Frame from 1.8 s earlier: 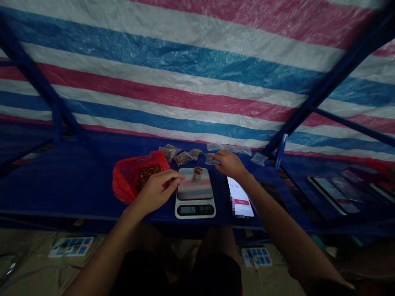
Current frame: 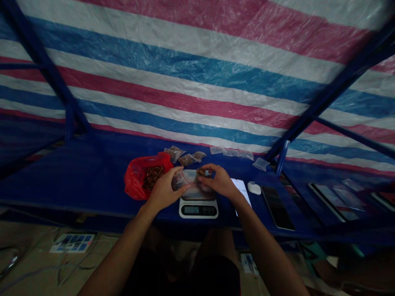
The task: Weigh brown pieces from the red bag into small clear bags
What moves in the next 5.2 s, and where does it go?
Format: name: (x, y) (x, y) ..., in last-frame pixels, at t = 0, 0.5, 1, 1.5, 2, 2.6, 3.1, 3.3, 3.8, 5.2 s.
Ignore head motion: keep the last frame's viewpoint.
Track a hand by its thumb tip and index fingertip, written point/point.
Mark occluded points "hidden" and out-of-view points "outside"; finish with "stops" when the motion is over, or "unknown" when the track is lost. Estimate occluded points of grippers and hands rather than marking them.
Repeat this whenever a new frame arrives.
small clear plastic cup: (202, 173) (193, 176) (189, 177) (187, 173) (186, 172) hidden hidden hidden hidden hidden
small clear zip bag: (180, 180) (182, 182) (179, 182) (177, 180) (175, 179) (173, 179) (171, 178) (176, 181) stops
left hand: (187, 185)/(183, 168) (188, 187)/(184, 171) (188, 186)/(184, 170) (185, 184)/(181, 169) (183, 184)/(177, 166) (181, 184)/(171, 166) (182, 184)/(169, 162) (176, 178)/(176, 170) (176, 176)/(178, 176) (175, 176)/(176, 178)
right hand: (199, 178)/(200, 171) (192, 182)/(188, 174) (190, 180)/(184, 172) (187, 178)/(178, 168) (187, 178)/(178, 164) (193, 182)/(192, 171) (181, 180)/(180, 182) (184, 177)/(184, 178) (185, 177)/(185, 179) (178, 177)/(179, 180)

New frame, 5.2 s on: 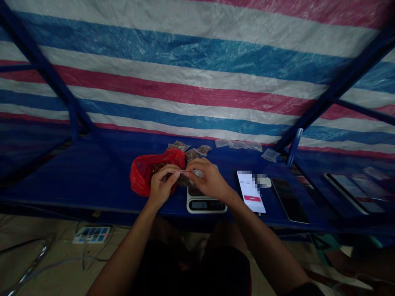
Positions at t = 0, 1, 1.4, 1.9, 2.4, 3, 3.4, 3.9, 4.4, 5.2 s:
small clear zip bag: (184, 178) (188, 180) (188, 181) (220, 132) (216, 147) stops
left hand: (180, 172)/(182, 174) (181, 175)/(182, 176) (180, 175)/(181, 176) (163, 168)/(165, 166) (149, 167)/(143, 154) (158, 171)/(162, 168) unknown
right hand: (184, 173)/(185, 176) (188, 175)/(190, 176) (190, 176)/(196, 178) (223, 133)/(223, 133) (168, 178)/(161, 179) (177, 184)/(174, 182) (178, 183)/(178, 182) (167, 177)/(165, 175) (168, 176)/(165, 175) (175, 165)/(171, 169)

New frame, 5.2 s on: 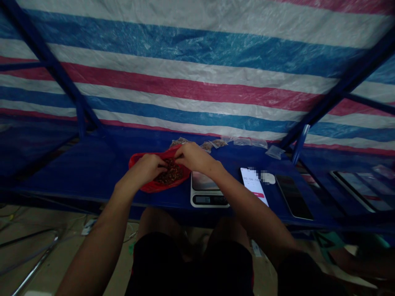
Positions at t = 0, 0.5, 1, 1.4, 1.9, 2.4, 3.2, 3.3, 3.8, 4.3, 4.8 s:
left hand: (164, 169)/(170, 170) (167, 170)/(172, 171) (164, 171)/(169, 172) (165, 172)/(169, 172) (172, 177)/(176, 173) (171, 175)/(174, 175) (166, 173)/(170, 175) (167, 172)/(171, 173) (206, 162)/(212, 166) (209, 167)/(215, 170) (211, 168)/(216, 169)
right hand: (179, 160)/(175, 164) (183, 160)/(179, 163) (209, 167)/(206, 171) (208, 167)/(208, 173) (204, 163)/(203, 167) (215, 174)/(213, 175) (211, 163)/(209, 166) (213, 162)/(211, 165) (220, 161)/(215, 163) (221, 162)/(217, 165) (220, 164)/(216, 167)

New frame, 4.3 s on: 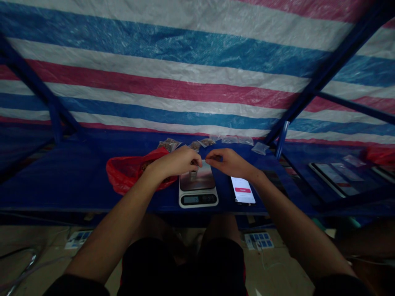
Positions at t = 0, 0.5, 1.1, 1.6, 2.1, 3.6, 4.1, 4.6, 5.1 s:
red plastic bag of brown pieces: (139, 171) (139, 171) (139, 171) (139, 171) (139, 171) (135, 175) (126, 185) (143, 176) (142, 173)
left hand: (196, 167)/(202, 170) (198, 168)/(204, 169) (156, 179)/(161, 172) (162, 169)/(168, 170) (193, 167)/(200, 168) (132, 167)/(130, 149) (138, 172)/(115, 149) (137, 176)/(137, 153) (151, 185)/(155, 179)
right hand: (207, 161)/(204, 164) (207, 164)/(204, 166) (206, 169)/(205, 171) (207, 170)/(205, 174) (208, 169)/(206, 171) (164, 153)/(165, 153) (157, 158)/(154, 151) (155, 181)/(151, 178) (157, 179)/(155, 178)

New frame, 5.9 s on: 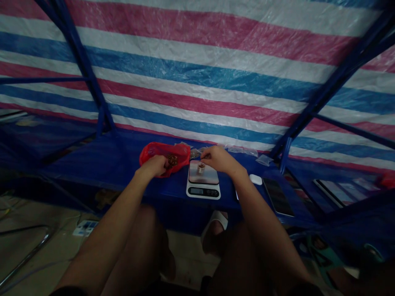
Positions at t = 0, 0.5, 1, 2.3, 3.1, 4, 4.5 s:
left hand: (163, 171)/(167, 172) (176, 163)/(180, 161) (198, 163)/(204, 164) (205, 162)/(210, 161) (196, 162)/(199, 161) (197, 160)/(202, 156) (192, 153)/(196, 153)
right hand: (203, 161)/(199, 163) (201, 164)/(198, 166) (201, 165)/(199, 159) (208, 163)/(204, 161) (208, 161)/(204, 159) (215, 159)/(211, 156) (231, 146)/(228, 140)

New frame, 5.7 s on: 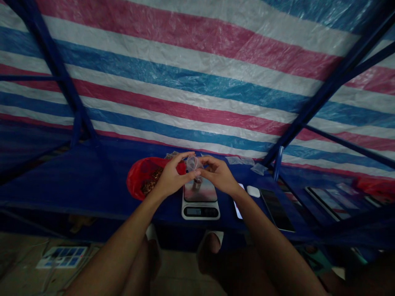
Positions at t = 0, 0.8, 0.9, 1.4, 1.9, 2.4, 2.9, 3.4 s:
small clear plastic cup: (197, 183) (198, 182) (198, 181) (196, 177) (195, 175) (194, 169) (205, 168) (200, 182)
small clear zip bag: (191, 164) (184, 176) (183, 176) (185, 179) (186, 177) (184, 173) (186, 166) (186, 166)
left hand: (199, 172)/(193, 154) (190, 184)/(190, 170) (190, 185)/(190, 171) (193, 186)/(193, 173) (195, 183)/(194, 171) (196, 179)/(194, 165) (194, 170)/(190, 158) (196, 169)/(191, 159)
right hand: (194, 171)/(192, 163) (198, 187)/(198, 179) (198, 186)/(198, 179) (197, 183)/(194, 174) (196, 179)/(193, 171) (196, 175)/(189, 163) (204, 177)/(202, 164) (199, 179)/(197, 162)

